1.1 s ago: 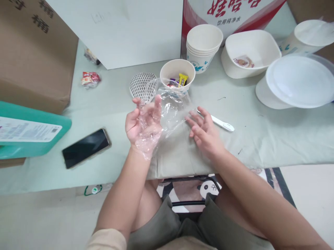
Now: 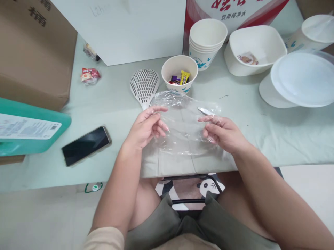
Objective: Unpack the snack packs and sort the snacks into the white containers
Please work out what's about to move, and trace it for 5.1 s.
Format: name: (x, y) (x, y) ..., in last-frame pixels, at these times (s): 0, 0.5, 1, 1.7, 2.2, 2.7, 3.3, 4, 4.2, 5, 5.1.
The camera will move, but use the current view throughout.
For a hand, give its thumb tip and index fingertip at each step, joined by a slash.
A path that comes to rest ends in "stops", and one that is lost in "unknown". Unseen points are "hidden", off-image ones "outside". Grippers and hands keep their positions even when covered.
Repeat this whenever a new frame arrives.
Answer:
clear plastic wrap: (183, 124) (185, 128) (187, 126) (187, 116) (186, 124) (188, 124) (182, 124) (176, 129) (184, 138) (189, 131) (187, 136)
left hand: (164, 114)/(166, 111) (164, 115)/(164, 114) (155, 113)/(165, 119) (165, 118)/(152, 95) (171, 120)/(163, 117) (165, 122)/(161, 120) (166, 117)/(158, 113) (187, 116)/(186, 119) (199, 135)/(195, 137) (194, 144)/(185, 145) (192, 149)/(189, 144)
right hand: (201, 125)/(199, 121) (206, 122)/(203, 117) (223, 128)/(205, 130) (210, 115)/(216, 105) (204, 120)/(202, 120) (213, 120)/(216, 119) (203, 123)/(205, 132) (197, 127)/(196, 125) (192, 129)/(192, 128) (201, 127)/(197, 112) (202, 124)/(196, 117)

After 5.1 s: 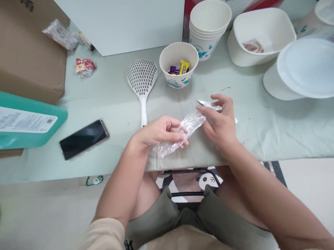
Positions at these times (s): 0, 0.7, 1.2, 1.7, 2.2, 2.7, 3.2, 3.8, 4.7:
clear plastic wrap: (185, 129) (188, 119) (195, 119) (189, 121) (196, 120) (197, 130) (172, 105) (177, 107) (181, 110)
paper bowl with blue print: (178, 64) (178, 64) (178, 64) (178, 64) (178, 64) (178, 64) (178, 64) (196, 52) outside
yellow, purple and pink wrapped candies: (180, 68) (180, 68) (180, 68) (180, 68) (180, 68) (180, 68) (180, 68) (214, 55) (260, 38)
left hand: (190, 142)/(187, 138) (179, 117)/(177, 100) (188, 129)/(193, 123) (181, 119)/(191, 99) (197, 128)/(196, 107) (199, 135)/(205, 125) (178, 103)/(174, 99) (186, 104)/(181, 102) (191, 107)/(185, 106)
right hand: (201, 117)/(195, 110) (198, 135)/(189, 139) (201, 117)/(196, 100) (198, 138)/(199, 145) (199, 128)/(194, 133) (196, 130)/(193, 132) (190, 106)/(190, 97) (213, 54)/(211, 65) (305, 17)/outside

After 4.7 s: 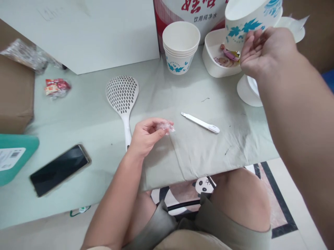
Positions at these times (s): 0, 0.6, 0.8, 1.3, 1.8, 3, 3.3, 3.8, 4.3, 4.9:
clear plastic wrap: (166, 127) (150, 114) (152, 113) (168, 119) (160, 95) stops
paper bowl with blue print: (252, 21) (164, 88) (160, 93) stops
clear plastic wrap of red candy pack: (57, 88) (57, 88) (57, 88) (57, 88) (57, 88) (57, 88) (57, 88) (57, 88) (57, 88) (60, 97)
left hand: (172, 129)/(167, 127) (155, 118)/(145, 112) (152, 117)/(146, 114) (164, 119)/(158, 116) (160, 94)/(153, 94) (166, 121)/(162, 121) (166, 123)/(162, 123) (106, 123)/(110, 126) (66, 135)/(73, 131) (43, 137)/(48, 128)
right hand: (262, 39)/(263, 24) (173, 104)/(169, 98) (175, 117)/(174, 107) (169, 125)/(165, 120) (177, 111)/(179, 105) (183, 109)/(183, 122) (189, 109)/(189, 117) (150, 141)/(148, 143) (85, 135)/(83, 126) (59, 106)/(52, 94)

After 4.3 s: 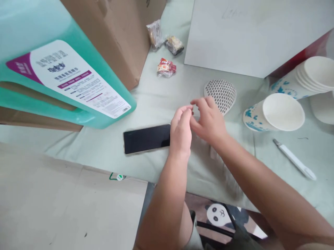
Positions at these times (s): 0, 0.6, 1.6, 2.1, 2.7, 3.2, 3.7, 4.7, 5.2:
white utility knife: (295, 160) (295, 160) (295, 160) (300, 158) (308, 162) (295, 160) (289, 161) (318, 153) outside
clear plastic wrap of red candy pack: (166, 68) (162, 73) (291, 166) (292, 145) (286, 142) (289, 138) (276, 131) (286, 146) (294, 152)
left hand: (188, 109)/(192, 108) (168, 102)/(173, 97) (297, 177)/(302, 166) (317, 157)/(294, 141) (310, 149)/(293, 139) (307, 138)/(294, 138) (287, 126)/(281, 130) (302, 148)/(292, 142) (324, 151)/(299, 146)
right hand: (190, 115)/(189, 106) (163, 79)/(162, 68) (296, 170)/(297, 159) (294, 159)/(293, 151) (306, 170)/(297, 163) (294, 167)/(281, 162) (288, 168)/(275, 162) (316, 158)/(317, 153) (301, 163)/(305, 162)

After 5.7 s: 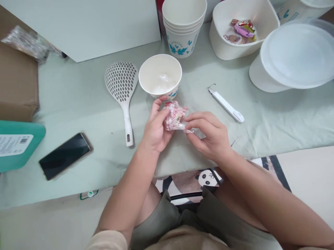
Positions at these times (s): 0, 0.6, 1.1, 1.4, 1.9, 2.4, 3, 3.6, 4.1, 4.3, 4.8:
clear plastic wrap of red candy pack: (176, 117) (174, 128) (183, 134) (182, 131) (186, 129) (183, 122) (189, 126) (187, 136) (183, 133) (183, 130) (187, 128)
orange wrapped candy: hidden hidden hidden hidden hidden hidden (178, 127) (172, 140) stops
red candy with pale label: hidden hidden hidden (179, 130) (181, 138) (185, 130) (187, 136) (190, 156) (189, 155) (188, 152) (188, 149)
small red wrapped candies: hidden hidden hidden hidden hidden (181, 118) (181, 125) (182, 146) (181, 144) (181, 142) (178, 139)
left hand: (173, 105)/(166, 99) (170, 107)/(166, 99) (191, 142)/(187, 99) (184, 142)/(185, 100) (183, 150)/(190, 113) (187, 130)/(182, 102) (179, 133)/(178, 98) (175, 136)/(168, 122) (164, 120)/(165, 124) (158, 115)/(157, 116) (163, 128)/(164, 123)
right hand: (187, 130)/(185, 132) (189, 139)/(190, 142) (192, 124)/(190, 127) (195, 115)/(196, 120) (208, 100)/(209, 108) (210, 107)/(209, 106) (198, 122)/(197, 119) (203, 129)/(202, 120) (192, 122)/(193, 125) (203, 117)/(205, 121) (202, 120)/(201, 112)

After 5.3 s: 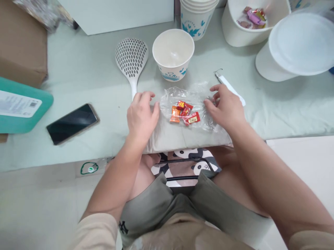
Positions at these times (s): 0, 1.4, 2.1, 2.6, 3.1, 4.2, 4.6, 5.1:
clear plastic wrap of red candy pack: (188, 110) (184, 115) (186, 115) stops
red candy with pale label: (192, 119) (192, 119) (183, 123) (185, 123) (187, 120) (207, 127) (204, 125) (209, 129)
small red wrapped candies: (184, 108) (184, 108) (177, 115) (180, 116) (182, 114) (216, 94) (212, 118) (212, 122)
left hand: (157, 104)/(158, 99) (158, 134)/(156, 140) (168, 127)/(169, 110) (159, 133)/(162, 123) (176, 123)/(178, 117) (174, 119)/(177, 118) stops
right hand: (207, 102)/(210, 92) (202, 131)/(205, 134) (175, 126)/(172, 110) (181, 123)/(175, 112) (183, 122)/(178, 111) (211, 103)/(211, 94) (202, 124)/(207, 123) (206, 130)/(206, 127)

